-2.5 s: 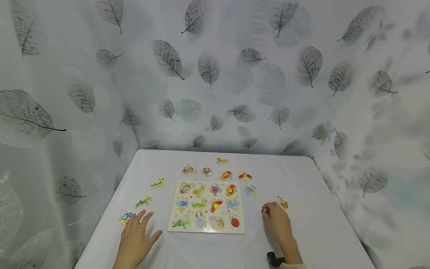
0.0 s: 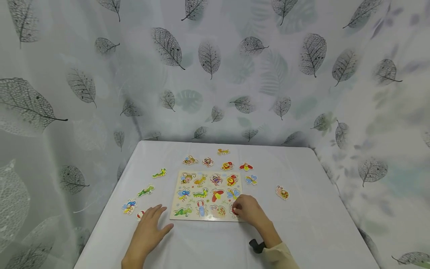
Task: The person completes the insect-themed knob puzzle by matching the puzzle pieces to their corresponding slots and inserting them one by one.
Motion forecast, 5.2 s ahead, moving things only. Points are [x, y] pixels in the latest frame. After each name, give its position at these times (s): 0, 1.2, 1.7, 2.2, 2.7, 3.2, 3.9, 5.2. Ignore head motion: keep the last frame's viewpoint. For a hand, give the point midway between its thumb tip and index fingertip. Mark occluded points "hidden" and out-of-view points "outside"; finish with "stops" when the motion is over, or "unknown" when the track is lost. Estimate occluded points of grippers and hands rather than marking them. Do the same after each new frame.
snail puzzle piece: [283, 193] [282, 191] [284, 191] [282, 190] [275, 186] [252, 183] [218, 206] [216, 213]
left hand: [170, 217] [180, 222] [180, 222] [180, 222] [180, 221] [180, 220] [179, 221] [179, 225]
right hand: [235, 210] [281, 195] [290, 193] [285, 191] [279, 187] [254, 183] [222, 206] [217, 213]

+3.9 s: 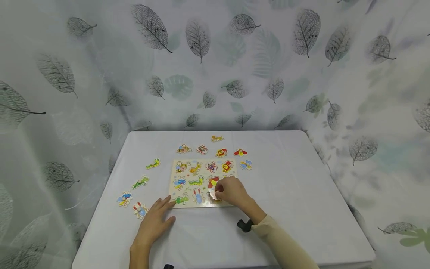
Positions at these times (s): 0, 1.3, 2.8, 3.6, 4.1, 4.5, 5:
snail puzzle piece: [215, 194] [213, 201] [213, 202] [216, 200] stops
right hand: [218, 193] [214, 201] [217, 203] [246, 171] [252, 169] [251, 167] [250, 166]

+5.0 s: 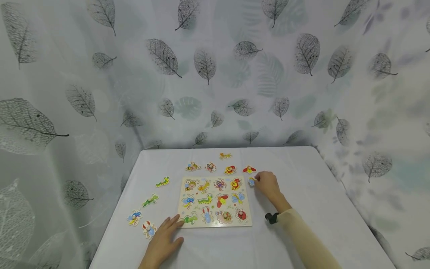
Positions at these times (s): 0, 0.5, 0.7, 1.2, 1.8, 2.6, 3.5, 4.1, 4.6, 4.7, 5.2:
blue-winged dragonfly puzzle piece: [252, 182] [244, 185] [240, 190] [236, 198] stops
right hand: [258, 181] [249, 183] [245, 187] [240, 196] [241, 199] [241, 199] [246, 186] [253, 171] stops

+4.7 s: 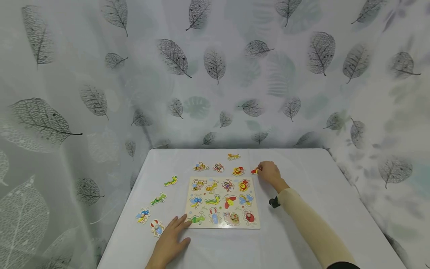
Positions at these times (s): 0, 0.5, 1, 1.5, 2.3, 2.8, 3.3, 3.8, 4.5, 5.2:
red-winged firefly puzzle piece: [257, 170] [257, 170] [255, 170] [241, 177] [228, 201] stops
right hand: [260, 171] [260, 171] [258, 171] [244, 178] [230, 200] [230, 201] [230, 201] [229, 200] [230, 194] [241, 170]

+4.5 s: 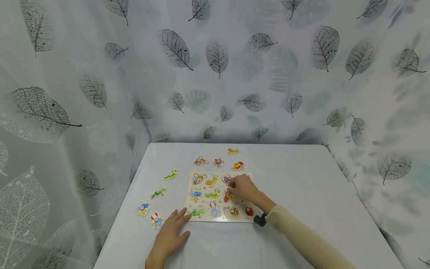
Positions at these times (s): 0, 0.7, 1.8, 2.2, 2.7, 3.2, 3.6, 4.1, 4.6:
red and yellow bee puzzle piece: [239, 166] [237, 166] [237, 166] [236, 165] [239, 173] [243, 180] stops
right hand: [230, 189] [241, 165] [240, 166] [239, 164] [242, 171] [245, 178] stops

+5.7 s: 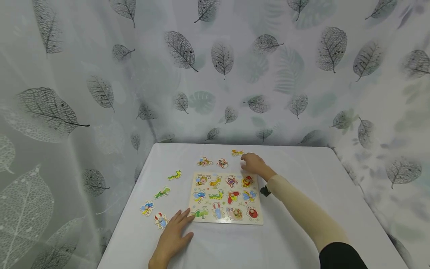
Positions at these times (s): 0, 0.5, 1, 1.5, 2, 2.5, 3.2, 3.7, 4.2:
yellow ant puzzle piece: [238, 152] [236, 153] [234, 152] [233, 153] [231, 153] [226, 155] [219, 173] [212, 183] [212, 186]
right hand: [244, 163] [239, 155] [237, 152] [237, 154] [235, 153] [229, 155] [221, 173] [214, 180] [213, 183]

